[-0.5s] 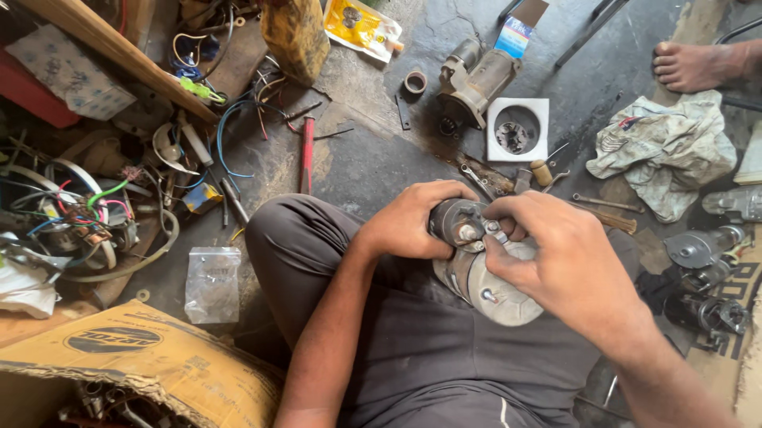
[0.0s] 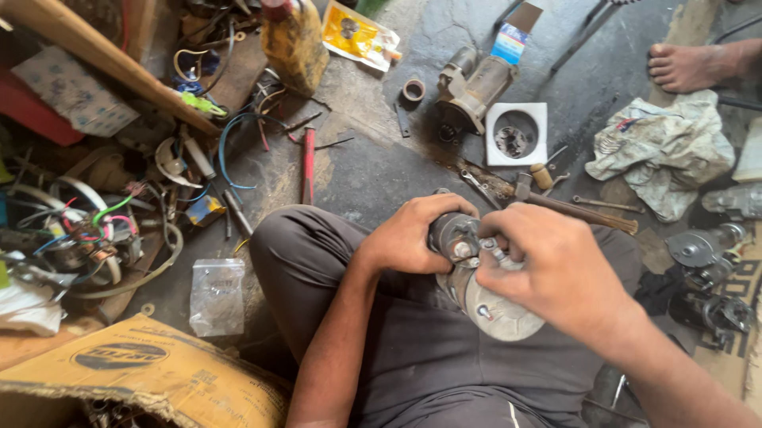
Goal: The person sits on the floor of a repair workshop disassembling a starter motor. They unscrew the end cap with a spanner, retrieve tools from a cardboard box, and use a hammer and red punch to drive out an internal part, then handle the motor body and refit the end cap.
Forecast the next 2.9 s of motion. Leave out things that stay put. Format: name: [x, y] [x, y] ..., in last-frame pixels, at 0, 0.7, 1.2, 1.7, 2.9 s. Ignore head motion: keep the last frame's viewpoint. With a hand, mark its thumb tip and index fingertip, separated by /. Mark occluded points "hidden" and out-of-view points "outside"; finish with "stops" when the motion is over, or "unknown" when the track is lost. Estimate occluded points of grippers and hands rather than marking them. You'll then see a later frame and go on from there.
starter motor with silver end cap and black solenoid: [486, 281] [487, 277] [491, 265] [507, 260] [482, 193]
left hand: [447, 264]/[473, 218] [452, 267]/[462, 222] [464, 272]/[445, 234] [479, 299]/[490, 227] [470, 217]/[449, 170]
right hand: [484, 267]/[488, 231] [475, 309]/[512, 243] [496, 319]/[542, 223] [483, 310]/[533, 216] [501, 216]/[526, 141]

